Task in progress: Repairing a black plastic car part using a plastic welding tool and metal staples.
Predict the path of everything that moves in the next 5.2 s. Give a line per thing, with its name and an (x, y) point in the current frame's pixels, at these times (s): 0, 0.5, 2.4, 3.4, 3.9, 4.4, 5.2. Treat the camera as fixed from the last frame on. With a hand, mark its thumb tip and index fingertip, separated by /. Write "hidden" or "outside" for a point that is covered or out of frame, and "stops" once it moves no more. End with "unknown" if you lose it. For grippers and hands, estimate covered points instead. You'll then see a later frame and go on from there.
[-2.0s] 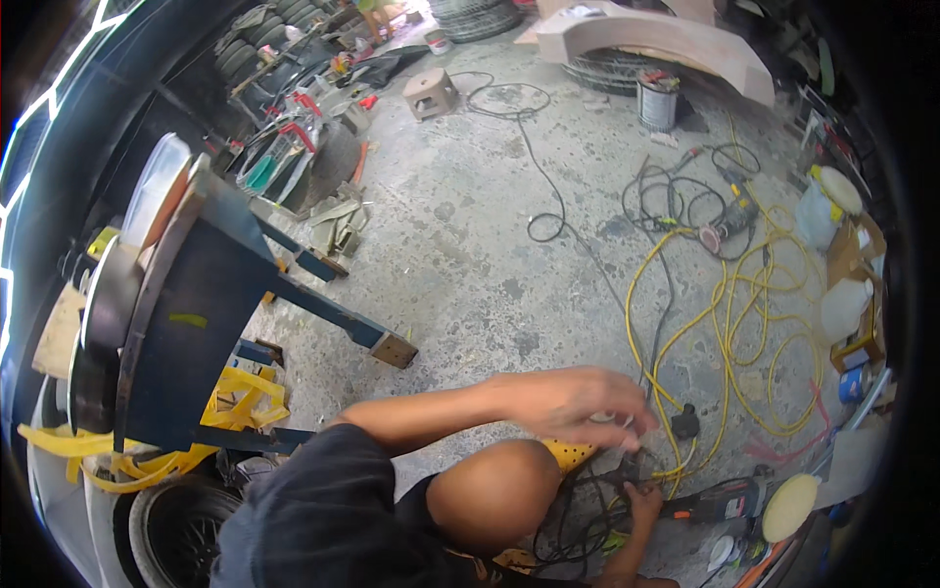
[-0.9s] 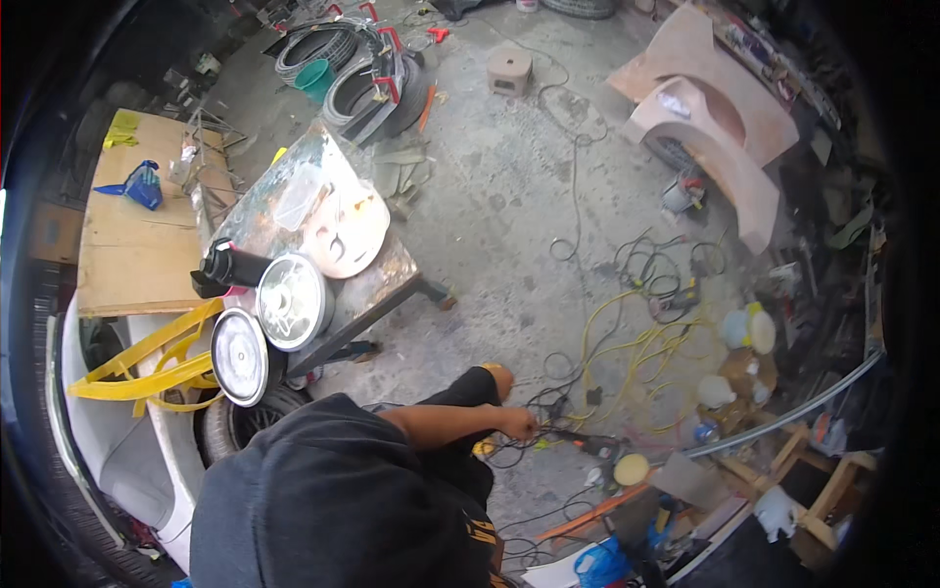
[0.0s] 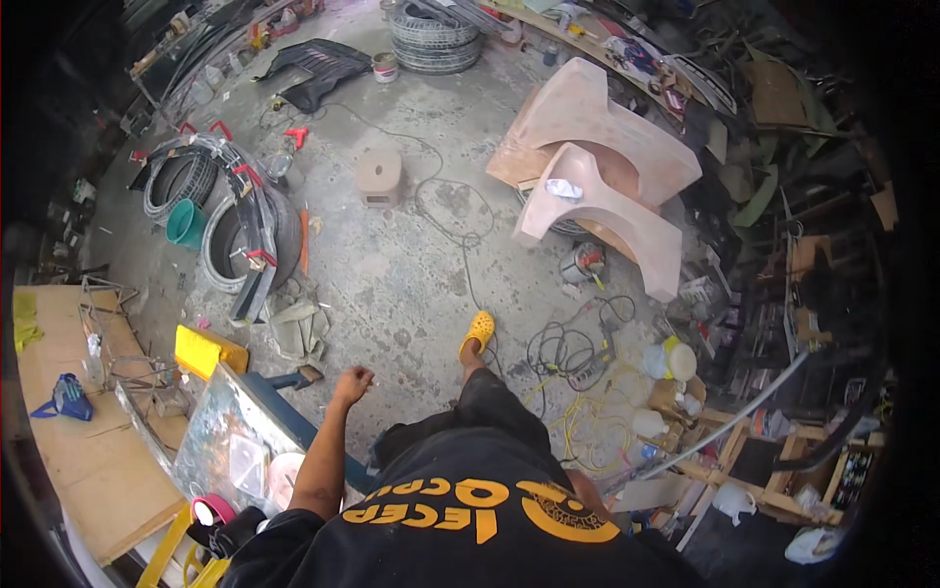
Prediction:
black plastic car splash shield: (323, 66) (323, 66) (323, 66) (326, 86) stops
left hand: (369, 377)/(368, 380) (362, 331)/(364, 337) (326, 101)/(326, 105) (311, 155)/(296, 151) (290, 120)/(283, 122) (279, 108)/(277, 110) (281, 108)/(281, 109)
right hand: (556, 478)/(550, 477) (577, 209)/(575, 214) (342, 47)/(345, 50) (277, 101)/(278, 103) (277, 103)/(278, 105) stops

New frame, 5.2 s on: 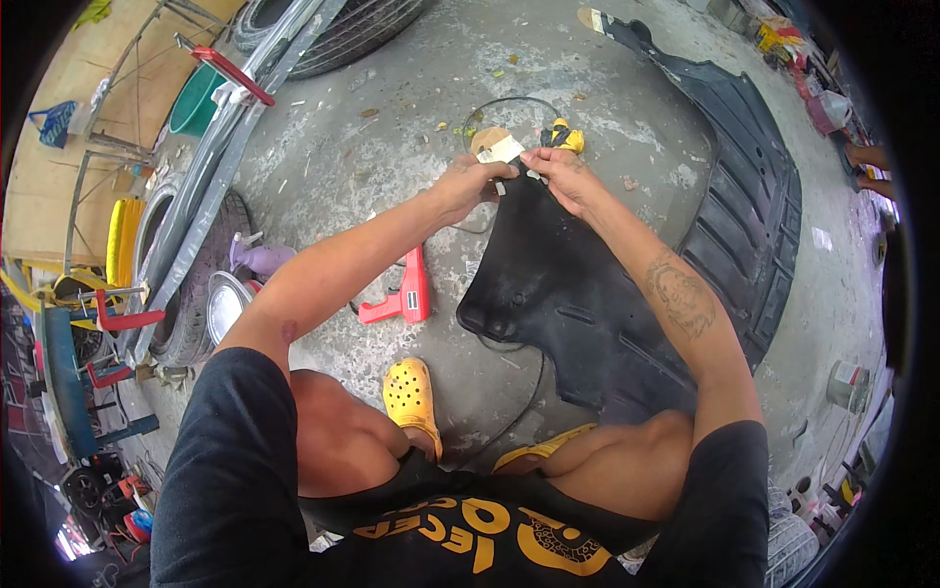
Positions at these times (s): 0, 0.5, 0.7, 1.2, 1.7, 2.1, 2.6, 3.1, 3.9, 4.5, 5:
red plastic welding gun: (413, 291) (413, 291) (413, 290) (414, 287) (442, 274) (483, 279) (482, 271) (479, 267) (473, 265) (474, 270) (476, 273)
black plastic car splash shield: (646, 301) (638, 307) (632, 300) (646, 307) (666, 325) (664, 328) (655, 324) stops
left hand: (512, 173)/(517, 167) (402, 261)/(398, 231) (400, 327)/(392, 286) (399, 321)/(398, 282) (430, 306)/(436, 274) (479, 307)/(484, 287) (482, 299)/(484, 284) stops
right hand: (521, 155)/(517, 159) (565, 218)/(564, 213) (583, 251)/(581, 240) (594, 246)/(590, 236) (588, 217)/(574, 201) (578, 210)/(575, 205) (563, 199)/(560, 200) (571, 223)/(567, 209) (569, 219)/(564, 207) (556, 206)/(566, 203) (567, 208)/(571, 206)

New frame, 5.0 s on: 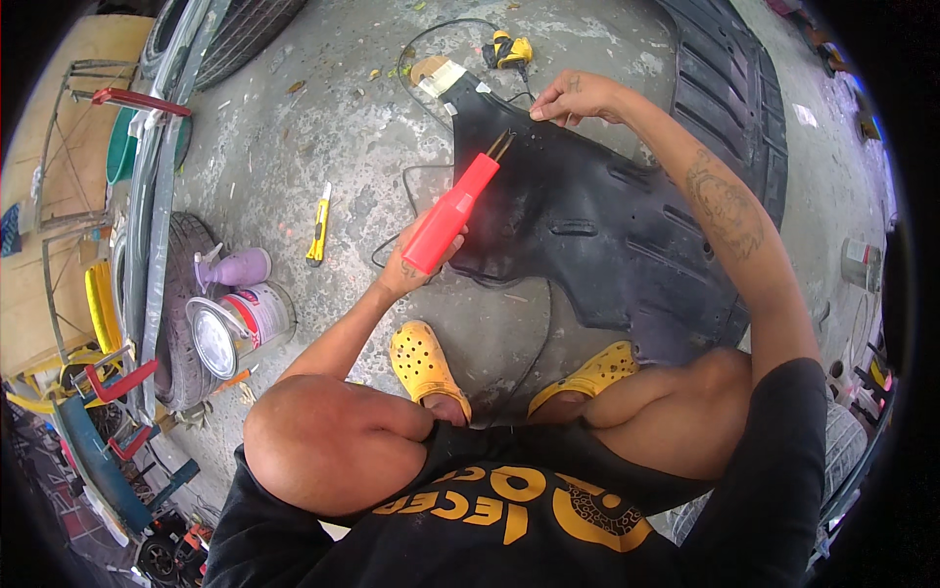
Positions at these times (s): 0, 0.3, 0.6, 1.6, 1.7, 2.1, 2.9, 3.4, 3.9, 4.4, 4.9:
red plastic welding gun: (451, 213) (456, 213) (460, 215) (463, 206) (464, 207) (464, 209) (463, 204) (468, 203) (463, 193) (467, 193) (472, 200)
left hand: (461, 240)/(462, 224) (463, 242)/(464, 220) (464, 240)/(466, 220) (457, 238)/(467, 210) (457, 238)/(467, 207) (459, 243)/(467, 215) (466, 233)/(470, 218) (468, 238)/(471, 220) (471, 230)/(473, 223) (475, 234)/(476, 224) (480, 240)/(482, 229)

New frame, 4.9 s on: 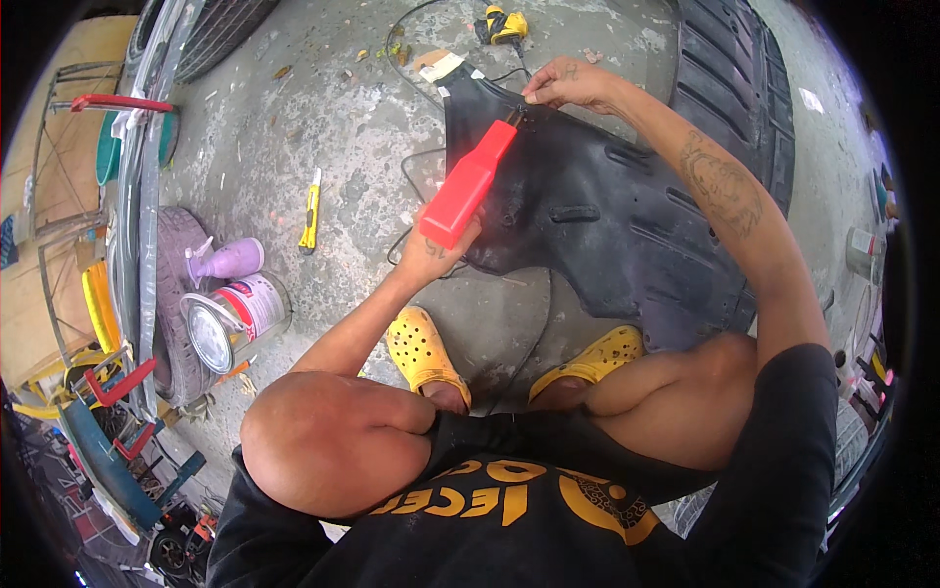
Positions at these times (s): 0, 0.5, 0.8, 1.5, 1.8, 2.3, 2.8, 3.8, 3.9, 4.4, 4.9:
right hand: (527, 101)/(526, 100) (528, 103)/(527, 102) (527, 101)/(526, 103) (525, 124)/(522, 120) (524, 123)/(520, 118) (526, 123)/(523, 115) (535, 113)/(525, 107) (531, 104)/(525, 100) (531, 101)/(528, 99) (533, 101)/(532, 99) (518, 99)/(522, 99)

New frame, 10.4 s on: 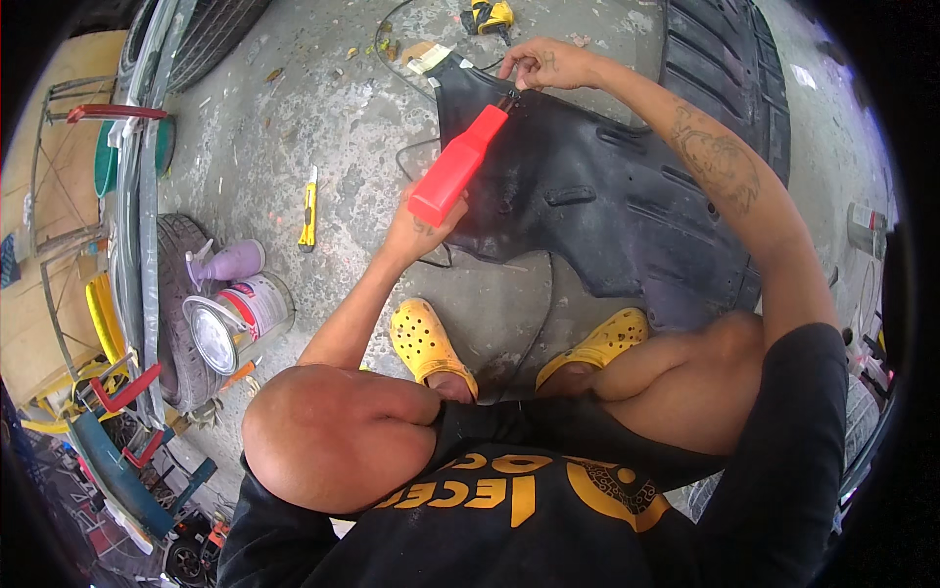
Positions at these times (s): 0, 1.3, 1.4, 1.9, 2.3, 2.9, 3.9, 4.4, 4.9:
left hand: (461, 203)/(461, 192) (463, 203)/(462, 192) (463, 203)/(461, 192) (465, 205)/(461, 192) (466, 207)/(461, 192) (464, 205)/(459, 191) (466, 207)/(463, 190) (481, 203)/(469, 185) (471, 196)/(464, 182)

